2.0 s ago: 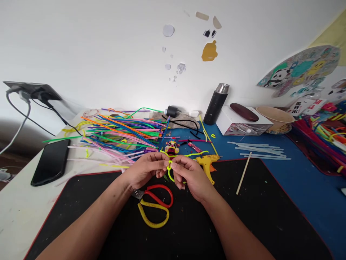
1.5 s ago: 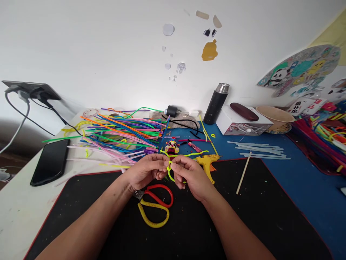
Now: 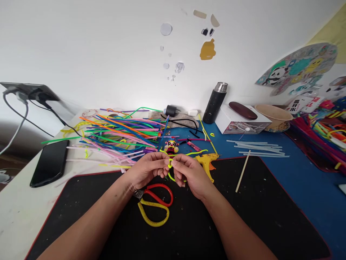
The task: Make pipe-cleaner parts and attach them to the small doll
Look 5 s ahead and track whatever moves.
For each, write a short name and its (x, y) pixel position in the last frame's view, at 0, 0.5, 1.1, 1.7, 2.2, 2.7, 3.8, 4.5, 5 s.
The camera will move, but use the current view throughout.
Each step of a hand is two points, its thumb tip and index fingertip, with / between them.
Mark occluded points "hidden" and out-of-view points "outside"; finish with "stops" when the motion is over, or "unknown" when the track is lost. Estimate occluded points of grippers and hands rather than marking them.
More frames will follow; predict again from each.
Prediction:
left hand: (171, 162)/(169, 163) (172, 159)/(169, 160) (168, 155)/(169, 158) (169, 163)/(171, 159) (172, 163)/(170, 159) (173, 159)/(169, 156) (174, 162)/(172, 158) (173, 161)/(172, 157) (169, 156)/(169, 152)
right hand: (171, 160)/(172, 167) (172, 157)/(172, 165) (172, 160)/(174, 165) (171, 162)/(173, 167) (173, 158)/(175, 164) (173, 158)/(173, 161) (173, 159)/(174, 162) (172, 158)/(174, 162) (179, 177)/(180, 177)

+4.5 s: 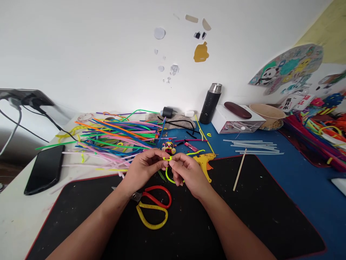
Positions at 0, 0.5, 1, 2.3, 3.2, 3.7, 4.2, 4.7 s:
neon yellow pipe cleaner with looped end: (167, 172) (167, 174) (165, 180) (155, 189) (152, 190) (152, 183) (154, 181) (155, 182)
yellow hot glue gun: (203, 161) (203, 161) (203, 163) (190, 153) (178, 155) (186, 146) (187, 153) (185, 158)
left hand: (171, 163)/(170, 159) (166, 158)/(166, 153) (166, 158)/(166, 154) (165, 165)/(166, 159) (163, 162)/(164, 156) (160, 151)/(158, 148) (151, 145)/(149, 143) (153, 148)/(154, 146)
right hand: (169, 160)/(172, 164) (177, 178)/(178, 178) (196, 171)/(205, 164) (193, 157)/(198, 155) (180, 157)/(178, 162) (186, 147)/(177, 151) (184, 154)/(180, 168) (178, 159)/(176, 171)

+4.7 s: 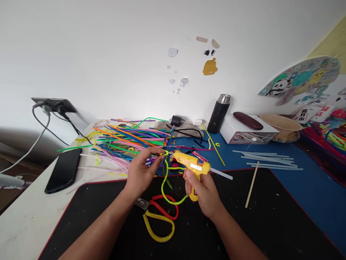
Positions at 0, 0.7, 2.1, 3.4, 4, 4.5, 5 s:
yellow hot glue gun: (194, 168) (194, 168) (194, 168) (194, 168) (193, 167) (220, 163) (233, 179)
right hand: (187, 169)/(184, 181) (186, 168)/(184, 182) (186, 170)/(186, 186) (186, 169)/(184, 181) (186, 168)/(182, 178) (217, 161)/(203, 166) (237, 169)/(221, 176)

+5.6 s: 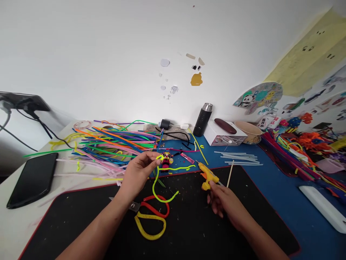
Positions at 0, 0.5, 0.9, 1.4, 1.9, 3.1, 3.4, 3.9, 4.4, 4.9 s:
left hand: (163, 160)/(160, 157) (167, 163)/(164, 160) (168, 163)/(165, 161) (169, 167)/(169, 164) (171, 167)/(168, 165) (170, 169)/(172, 168) (171, 172)/(173, 168) stops
right hand: (206, 182)/(208, 195) (177, 176)/(176, 178) (169, 166)/(168, 163) (170, 168)/(169, 168) (171, 169)/(169, 170) (172, 170)/(171, 173) (170, 172)/(171, 175) (174, 168)/(175, 174) stops

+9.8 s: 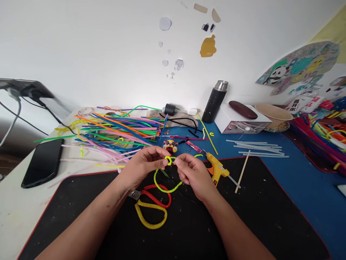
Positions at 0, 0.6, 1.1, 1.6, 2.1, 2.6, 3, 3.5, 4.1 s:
right hand: (175, 157)/(177, 166) (172, 161)/(175, 166) (173, 161)/(174, 167) (173, 160)/(174, 167) (171, 162)/(173, 165) (171, 163)/(173, 166) (171, 163)/(174, 166) (171, 163)/(171, 167) (170, 163)/(171, 168)

